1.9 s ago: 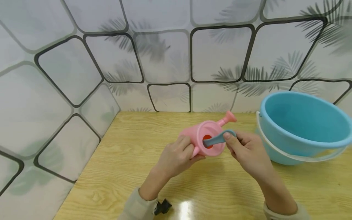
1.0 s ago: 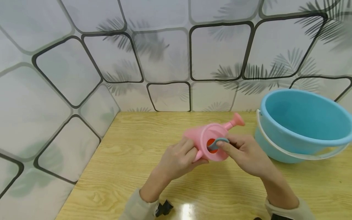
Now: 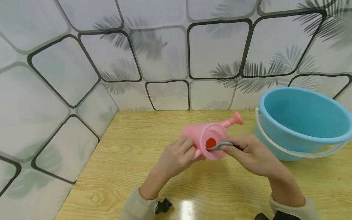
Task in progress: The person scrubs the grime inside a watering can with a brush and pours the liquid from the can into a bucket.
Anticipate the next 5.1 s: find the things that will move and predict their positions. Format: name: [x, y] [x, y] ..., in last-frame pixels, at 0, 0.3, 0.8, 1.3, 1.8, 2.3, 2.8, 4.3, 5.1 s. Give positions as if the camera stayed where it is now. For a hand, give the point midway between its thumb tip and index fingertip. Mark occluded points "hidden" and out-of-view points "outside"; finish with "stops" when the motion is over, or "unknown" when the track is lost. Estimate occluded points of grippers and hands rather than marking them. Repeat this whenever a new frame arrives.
blue brush: [215, 148] [214, 147] [220, 155] [214, 150] [208, 147] [213, 149] [214, 149] [211, 150] [212, 152]
left hand: [199, 156] [198, 155] [201, 156] [199, 153] [193, 148] [196, 151] [195, 150] [193, 148] [197, 150]
right hand: [217, 149] [216, 152] [221, 159] [214, 154] [212, 146] [215, 150] [218, 152] stops

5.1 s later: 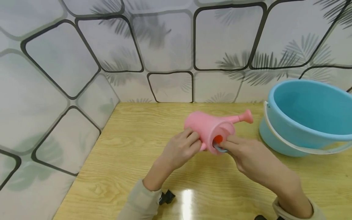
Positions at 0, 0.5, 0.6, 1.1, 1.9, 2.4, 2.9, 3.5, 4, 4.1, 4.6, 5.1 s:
pink watering can: [210, 129] [205, 127] [205, 127] [203, 127] [209, 129] [205, 127] [204, 124] [203, 124] [206, 125] [204, 123] [209, 127] [207, 125]
blue brush: [218, 148] [216, 144] [215, 146] [218, 139] [220, 134] [220, 132] [221, 129] [221, 128] [222, 130] [222, 128] [222, 132] [222, 140]
left hand: [202, 145] [198, 142] [198, 142] [196, 142] [206, 148] [203, 146] [204, 145] [205, 143] [205, 143] [204, 141] [210, 145] [202, 144]
right hand: [224, 149] [225, 145] [224, 148] [231, 147] [226, 138] [233, 138] [239, 136] [241, 134] [234, 134] [238, 135] [229, 138] [235, 149]

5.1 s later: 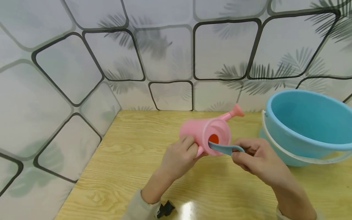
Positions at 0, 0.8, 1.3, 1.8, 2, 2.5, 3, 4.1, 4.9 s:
pink watering can: [206, 133] [203, 130] [212, 135] [206, 134] [205, 135] [212, 143] [211, 140] [203, 130] [206, 134]
blue brush: [220, 148] [219, 144] [224, 152] [223, 138] [220, 140] [226, 158] [224, 146] [216, 151] [222, 138]
left hand: [201, 152] [201, 150] [206, 154] [206, 154] [206, 154] [209, 158] [208, 158] [199, 148] [208, 152]
right hand: [233, 157] [228, 151] [232, 162] [233, 145] [228, 146] [230, 165] [232, 155] [219, 153] [228, 143]

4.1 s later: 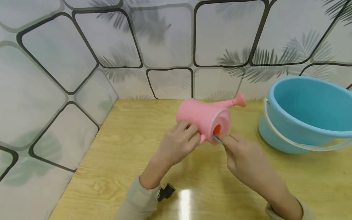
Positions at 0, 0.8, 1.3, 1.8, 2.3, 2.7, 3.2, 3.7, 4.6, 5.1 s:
pink watering can: [204, 119] [207, 122] [209, 121] [205, 122] [207, 124] [209, 126] [213, 125] [212, 125] [206, 125] [204, 121]
blue brush: [217, 139] [224, 126] [222, 136] [218, 131] [218, 143] [223, 136] [227, 129] [223, 137] [221, 137] [222, 127]
left hand: [200, 136] [209, 140] [204, 141] [200, 138] [200, 141] [206, 146] [213, 145] [207, 145] [203, 143] [200, 137]
right hand: [220, 141] [230, 131] [229, 146] [228, 135] [222, 150] [229, 143] [230, 135] [230, 143] [220, 139] [225, 122]

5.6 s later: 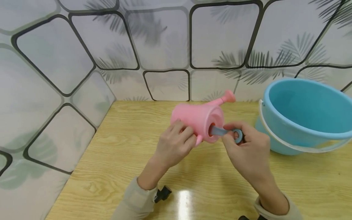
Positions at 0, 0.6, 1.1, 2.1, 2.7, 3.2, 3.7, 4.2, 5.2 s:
pink watering can: [198, 120] [199, 120] [197, 121] [203, 124] [200, 123] [200, 123] [198, 125] [199, 127] [198, 130]
blue brush: [221, 132] [217, 131] [211, 130] [218, 135] [215, 134] [216, 133] [213, 134] stops
left hand: [195, 136] [195, 136] [194, 137] [197, 141] [196, 139] [196, 140] [194, 138] [194, 140] [192, 144]
right hand: [227, 130] [218, 132] [214, 137] [220, 145] [218, 145] [218, 142] [217, 143] [217, 143] [216, 141]

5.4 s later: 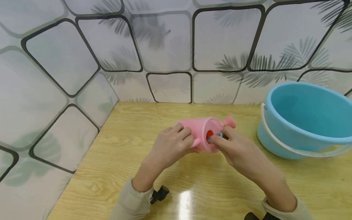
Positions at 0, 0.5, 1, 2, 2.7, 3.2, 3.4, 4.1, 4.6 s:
pink watering can: [200, 133] [200, 131] [200, 128] [201, 130] [205, 134] [208, 136] [204, 132] stops
left hand: [194, 146] [195, 145] [199, 145] [202, 148] [201, 152] [202, 154] [201, 152] [204, 152] [205, 152]
right hand: [213, 143] [212, 145] [221, 131] [231, 149] [226, 136] [229, 137] [231, 137] [232, 135] [231, 133]

